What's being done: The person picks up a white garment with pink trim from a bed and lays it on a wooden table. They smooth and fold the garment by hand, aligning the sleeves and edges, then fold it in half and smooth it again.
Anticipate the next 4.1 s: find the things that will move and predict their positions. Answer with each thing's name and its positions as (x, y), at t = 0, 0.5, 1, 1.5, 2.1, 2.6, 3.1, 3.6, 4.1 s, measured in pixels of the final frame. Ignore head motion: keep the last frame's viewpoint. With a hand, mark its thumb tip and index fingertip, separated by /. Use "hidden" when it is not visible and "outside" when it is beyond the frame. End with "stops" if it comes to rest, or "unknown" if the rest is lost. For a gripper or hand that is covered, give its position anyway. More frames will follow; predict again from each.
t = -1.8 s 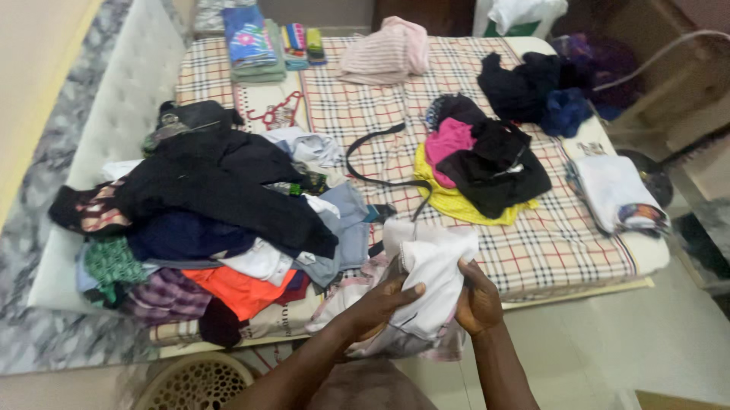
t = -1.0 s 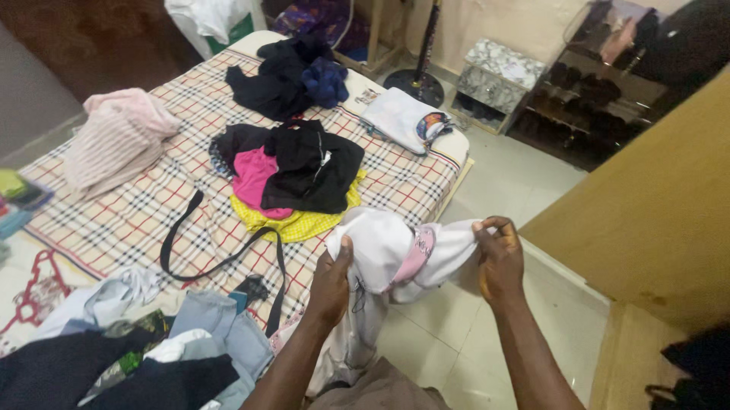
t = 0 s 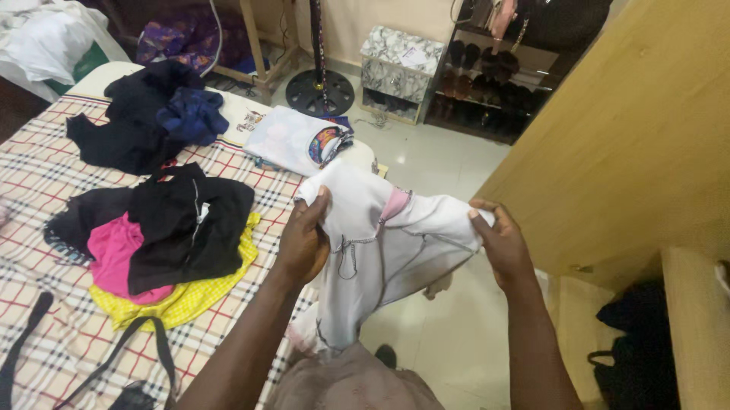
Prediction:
white dress with pink floral trim: (376, 245) (427, 214) (440, 228) (453, 277) (476, 231) (505, 177) (518, 144) (488, 99) (417, 22)
left hand: (322, 192)/(338, 182) (477, 290)/(451, 268) (512, 290)/(498, 256) (530, 270)/(494, 244) (486, 149)/(476, 175) (453, 145)/(451, 166) (482, 94)/(505, 105) (456, 30)/(458, 36) outside
right hand: (471, 212)/(470, 203) (444, 263)/(434, 240) (478, 267)/(454, 254) (470, 258)/(455, 245) (495, 201)/(475, 195) (528, 144)/(510, 140) (528, 118)/(511, 116) (550, 117)/(536, 118) outside/(472, 0)

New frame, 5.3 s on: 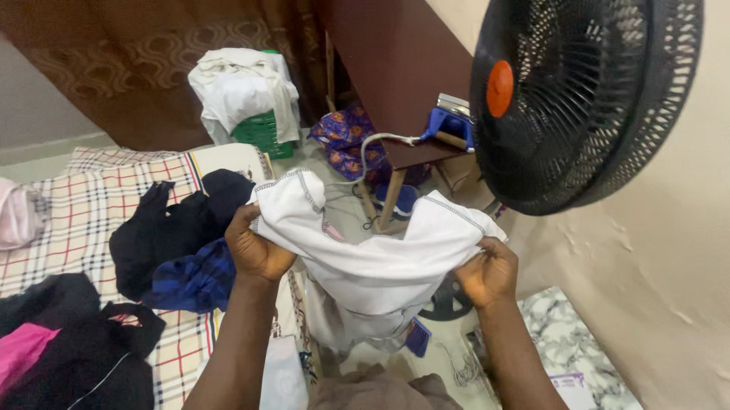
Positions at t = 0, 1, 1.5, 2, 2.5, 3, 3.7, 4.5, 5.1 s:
white dress with pink floral trim: (371, 273) (268, 103) (250, 41) (279, 19) outside outside outside outside outside
left hand: (257, 203)/(280, 176) (108, 48)/(135, 35) (188, 3)/outside (311, 21)/(317, 3) outside outside outside (329, 1)/outside (329, 3)/outside
right hand: (482, 238)/(466, 215) (386, 70)/(377, 55) (348, 14)/(340, 5) (295, 25)/(286, 21) outside outside outside (338, 2)/outside (323, 18)/(331, 26)

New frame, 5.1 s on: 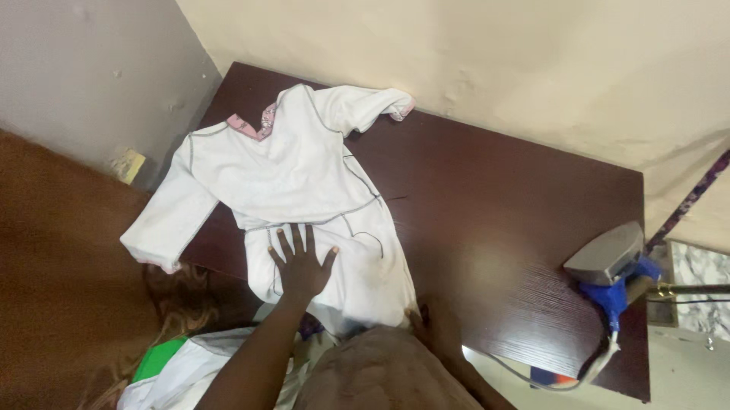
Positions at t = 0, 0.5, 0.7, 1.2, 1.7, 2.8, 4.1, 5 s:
white dress with pink floral trim: (317, 216) (331, 232) (341, 242) (345, 248) (356, 252) (382, 239) (407, 228) (416, 213)
left hand: (335, 251)/(306, 227) (384, 289)/(361, 281) (432, 316)/(409, 312) (404, 303)/(407, 297) (419, 303)/(423, 303) (426, 262)/(433, 247) (410, 178)/(390, 167) (389, 234)/(380, 197)
right hand: (404, 306)/(416, 300) (415, 300)/(422, 306) (418, 291)/(419, 295) (428, 323)/(427, 319) (455, 326)/(452, 320) (482, 288)/(480, 273) (557, 202)/(567, 193) (472, 275)/(494, 245)

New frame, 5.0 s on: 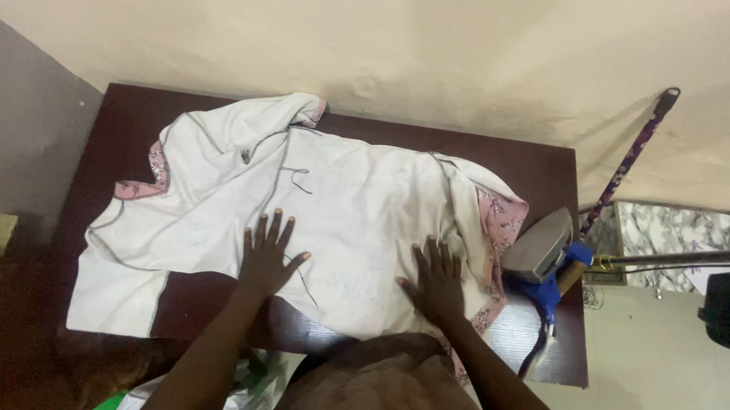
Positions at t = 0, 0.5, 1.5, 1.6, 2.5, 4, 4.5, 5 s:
white dress with pink floral trim: (331, 228) (297, 243) (270, 268) (277, 266) (237, 281) (217, 244) (218, 232) (224, 245)
left hand: (307, 256)/(289, 218) (268, 261)/(251, 221) (226, 336)/(207, 298) (233, 337)/(218, 301) (181, 342)/(176, 314) (111, 176)/(105, 144) (80, 151)/(59, 124) (108, 193)/(96, 154)
right hand: (398, 281)/(416, 245) (399, 277)/(409, 239) (388, 349)/(388, 320) (393, 342)/(394, 319) (209, 354)/(207, 320) (229, 199)/(238, 172) (235, 177)/(253, 150) (274, 256)/(294, 227)

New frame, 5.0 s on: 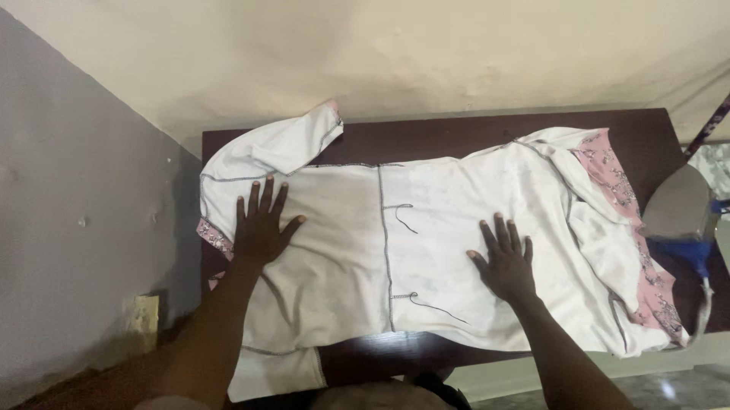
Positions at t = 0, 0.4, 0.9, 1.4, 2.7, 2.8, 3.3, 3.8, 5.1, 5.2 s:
white dress with pink floral trim: (431, 251) (423, 252) (445, 270) (451, 258) (445, 261) (441, 254) (439, 261) (452, 251) (445, 252) (446, 250)
left hand: (303, 219)/(283, 182) (345, 268)/(324, 231) (375, 307)/(362, 278) (371, 315)/(369, 316) (427, 325)/(424, 317) (426, 325)/(425, 319) (419, 319)/(414, 315) (418, 318)/(412, 315) (413, 322)/(412, 322) (414, 324)/(410, 324)
right hand: (470, 253)/(483, 221) (452, 304)/(463, 266) (499, 339)/(499, 300) (516, 355)/(510, 349) (545, 348)/(546, 340) (565, 358)/(569, 354) (684, 343)/(680, 349) (648, 333)/(651, 327) (643, 376)/(640, 369) (632, 380)/(630, 372)

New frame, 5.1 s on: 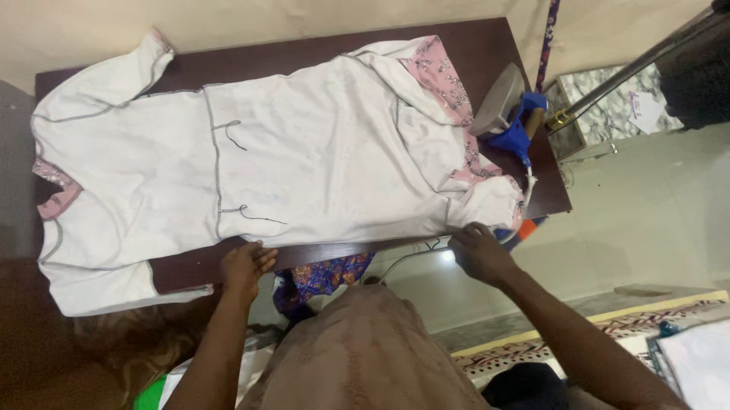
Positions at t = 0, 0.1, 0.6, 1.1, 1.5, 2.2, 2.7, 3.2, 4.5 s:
white dress with pink floral trim: (265, 165) (267, 164) (267, 171) (251, 166) (253, 183) (250, 174) (244, 173) (250, 165) (290, 142)
left hand: (257, 243)/(259, 245) (259, 245)/(259, 247) (251, 249)/(245, 255) (342, 177)/(337, 145) (324, 144)/(328, 109) (323, 150)/(334, 121) (310, 152)/(310, 116) (299, 121)/(299, 90) (381, 1)/outside
right hand: (456, 253)/(452, 247) (448, 259)/(446, 252) (429, 247)/(426, 239) (385, 261)/(391, 245) (393, 275)/(395, 257) (330, 288)/(328, 265) (332, 277)/(332, 259) (363, 231)/(381, 200) (365, 196)/(384, 170)

